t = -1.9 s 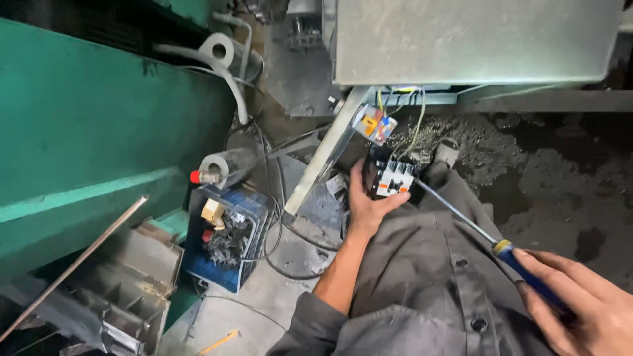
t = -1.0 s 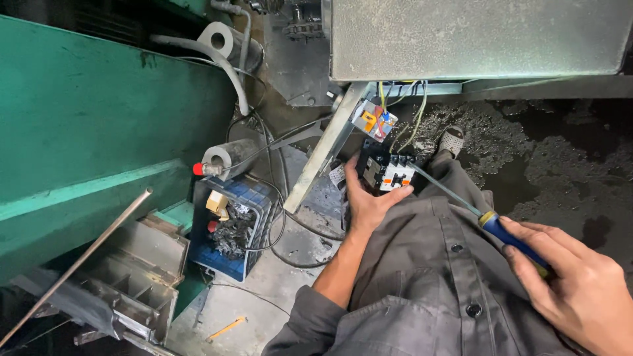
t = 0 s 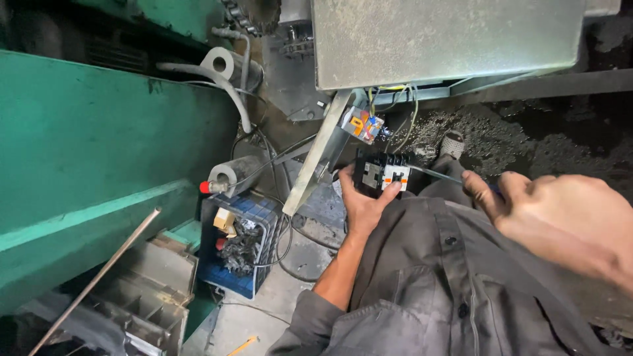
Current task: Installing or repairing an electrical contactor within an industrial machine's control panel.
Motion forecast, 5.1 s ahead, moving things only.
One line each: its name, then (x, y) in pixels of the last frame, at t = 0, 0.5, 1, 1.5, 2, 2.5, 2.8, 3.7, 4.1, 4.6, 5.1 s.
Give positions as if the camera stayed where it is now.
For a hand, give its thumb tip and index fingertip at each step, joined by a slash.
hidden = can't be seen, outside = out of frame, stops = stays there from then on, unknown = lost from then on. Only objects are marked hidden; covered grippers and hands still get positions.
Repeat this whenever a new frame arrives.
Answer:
black and white contactor: (384, 174) (394, 178) (395, 182) (396, 174) (390, 177) (390, 174) (388, 173) (379, 177) (375, 175) (378, 175) (383, 170)
blue and yellow screwdriver: (470, 184) (484, 205) (486, 194) (481, 180) (472, 193) (458, 201) (458, 197) (454, 186) (442, 181) (443, 186) (418, 191)
left hand: (396, 187)/(360, 164) (407, 192)/(366, 165) (408, 191)/(369, 167) (406, 184)/(370, 166) (392, 190)/(369, 159) (389, 190)/(370, 157) (387, 188)/(368, 157) (376, 189)/(355, 160) (372, 188)/(351, 162) (371, 186)/(347, 159) (372, 185)/(348, 152)
right hand: (535, 210)/(473, 181) (499, 234)/(484, 195) (515, 207)/(489, 179) (518, 202)/(487, 174) (505, 253)/(473, 224) (510, 269)/(479, 239) (491, 274)/(490, 206) (494, 236)/(487, 191) (485, 229)/(472, 193) (472, 230)/(470, 192) (442, 266)/(412, 238)

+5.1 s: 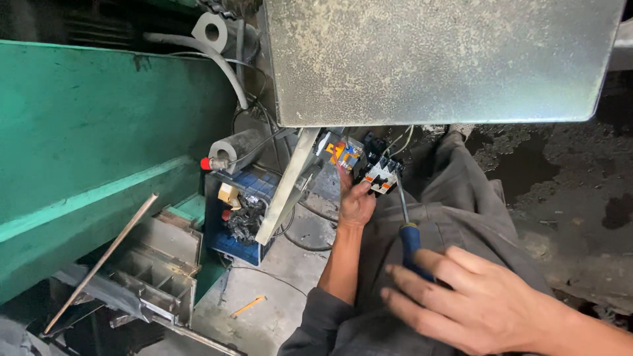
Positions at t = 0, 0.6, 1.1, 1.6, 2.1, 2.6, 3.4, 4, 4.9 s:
black and white contactor: (381, 169) (367, 175) (378, 176) (377, 173) (372, 171) (376, 174) (383, 172) (383, 170) (389, 163)
blue and yellow screwdriver: (408, 227) (457, 238) (454, 140) (460, 121) hidden hidden hidden hidden hidden
yellowish wires: (408, 138) (408, 138) (412, 149) (416, 158) (420, 166) (410, 160) (407, 160) (407, 157) (412, 152)
left hand: (368, 187)/(345, 146) (345, 178)/(354, 165) (366, 179)/(359, 159) (360, 175)/(357, 157) (350, 171)/(363, 161) (338, 173)/(350, 159) (345, 172)/(359, 160) (346, 173)/(356, 159) (363, 166)/(357, 152)
right hand: (424, 314)/(394, 284) (466, 289)/(462, 284) (384, 143)/(377, 129) (383, 132)/(387, 126) (437, 155)/(428, 150) (442, 157)/(419, 152) (447, 162)/(414, 149) (427, 157)/(423, 156) (443, 154)/(431, 146)

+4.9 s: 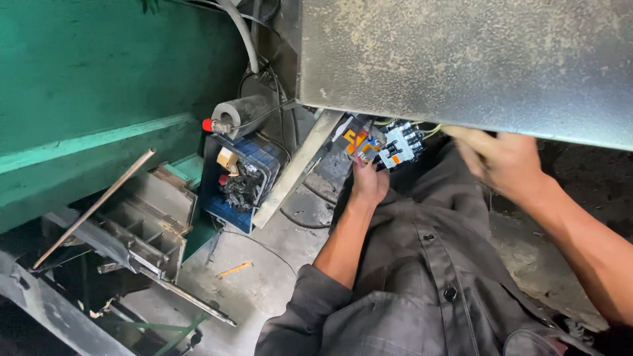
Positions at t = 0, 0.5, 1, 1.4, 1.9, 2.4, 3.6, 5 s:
blue and yellow screwdriver: hidden (524, 215) (501, 214) (490, 210) (472, 212) (472, 206) (504, 188) (500, 230)
yellowish wires: (432, 131) (463, 102) stops
left hand: (372, 145)/(367, 130) (385, 143)/(373, 116) (384, 144)/(372, 116) (385, 141)/(374, 118) (387, 144)/(372, 116) (384, 143)/(361, 113) (397, 150)/(377, 121) (417, 160)/(390, 126)
right hand: (461, 139)/(450, 129) (557, 263)/(594, 274) (596, 311)/(598, 278) (583, 299)/(580, 269) (508, 276)/(541, 271) (509, 270)/(544, 241) (541, 241)/(552, 210) (544, 268)/(496, 236)

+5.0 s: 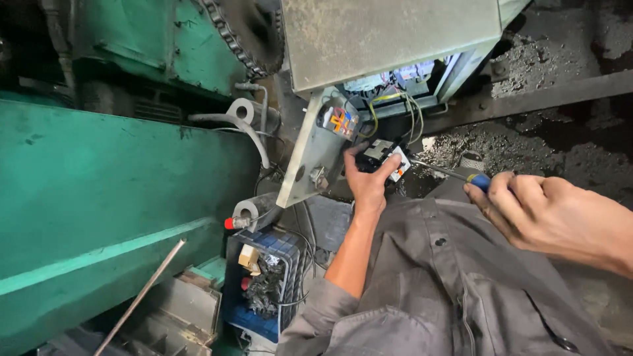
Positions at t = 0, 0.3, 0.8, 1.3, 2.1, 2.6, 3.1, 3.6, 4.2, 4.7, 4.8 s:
black and white contactor: (386, 158) (386, 158) (385, 158) (386, 149) (392, 159) (385, 155) (387, 151) (392, 151) (393, 145) stops
blue and yellow screwdriver: (471, 178) (475, 184) (471, 178) (486, 176) (474, 181) (475, 181) (483, 180) (496, 174) (481, 170) (479, 173) (482, 168)
left hand: (396, 158)/(370, 143) (399, 162)/(371, 145) (396, 158)/(369, 142) (397, 157)/(367, 136) (397, 163)/(366, 137) (388, 159)/(361, 136) (373, 152)/(361, 139) (385, 151)/(366, 136) (394, 148)/(364, 132) (403, 150)/(368, 128) (402, 149)/(367, 126)
right hand: (518, 196)/(470, 183) (523, 205)/(469, 189) (510, 215)/(484, 183) (491, 198)/(492, 170) (521, 219)/(473, 174) (495, 208)/(491, 176) (536, 230)/(494, 173) (524, 200)/(518, 168) (504, 203)/(492, 166) (503, 200)/(486, 167) (503, 198)/(487, 165)

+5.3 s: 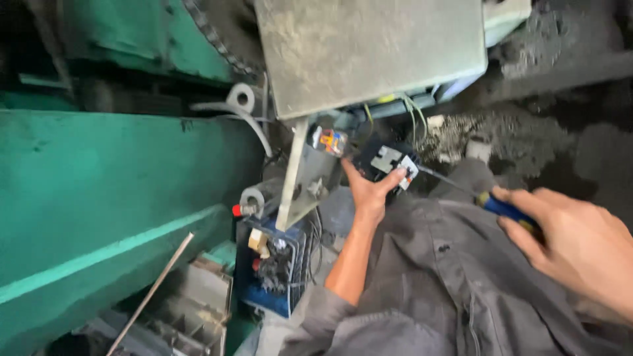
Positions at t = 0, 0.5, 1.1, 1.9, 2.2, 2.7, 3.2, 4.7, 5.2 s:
black and white contactor: (392, 163) (401, 155) (419, 163) (426, 150) (420, 150) (421, 151) (401, 156) stops
blue and yellow screwdriver: (483, 199) (473, 176) (455, 183) (461, 164) (464, 159) (465, 157) (521, 197) (528, 194) (535, 192)
left hand: (402, 171)/(362, 147) (420, 155)/(374, 141) (405, 161)/(380, 145) (383, 150)/(380, 135) (380, 139)/(376, 127) (403, 149)/(389, 128) (403, 163)/(387, 141) (406, 169)/(396, 146) (407, 171)/(389, 137)
right hand: (507, 219)/(501, 191) (433, 197)/(449, 175) (434, 191)/(453, 172) (438, 175)/(458, 161) (432, 175)/(458, 165) (426, 178)/(446, 131) (519, 224)/(519, 196) (558, 214)/(536, 192) (559, 196)/(536, 187)

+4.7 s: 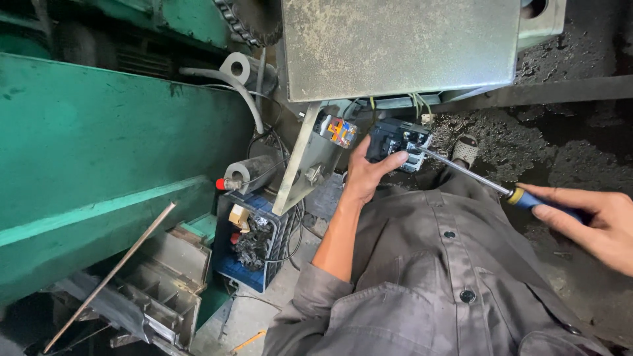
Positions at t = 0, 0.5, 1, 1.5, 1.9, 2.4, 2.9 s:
black and white contactor: (401, 145) (403, 146) (398, 149) (398, 149) (400, 163) (406, 150) (402, 149)
blue and yellow screwdriver: (515, 196) (523, 195) (523, 195) (521, 198) (527, 207) (535, 161) (528, 152)
left hand: (404, 157)/(397, 133) (405, 158)/(391, 122) (407, 162)/(387, 120) (407, 167)/(384, 119) (400, 147)/(392, 121) (390, 125)/(400, 121) (385, 125)/(395, 124)
right hand: (541, 218)/(523, 195) (545, 201)/(524, 190) (544, 197)/(527, 190) (535, 213)/(522, 190) (553, 224)/(528, 188) (563, 178)/(533, 157) (554, 165)/(526, 147)

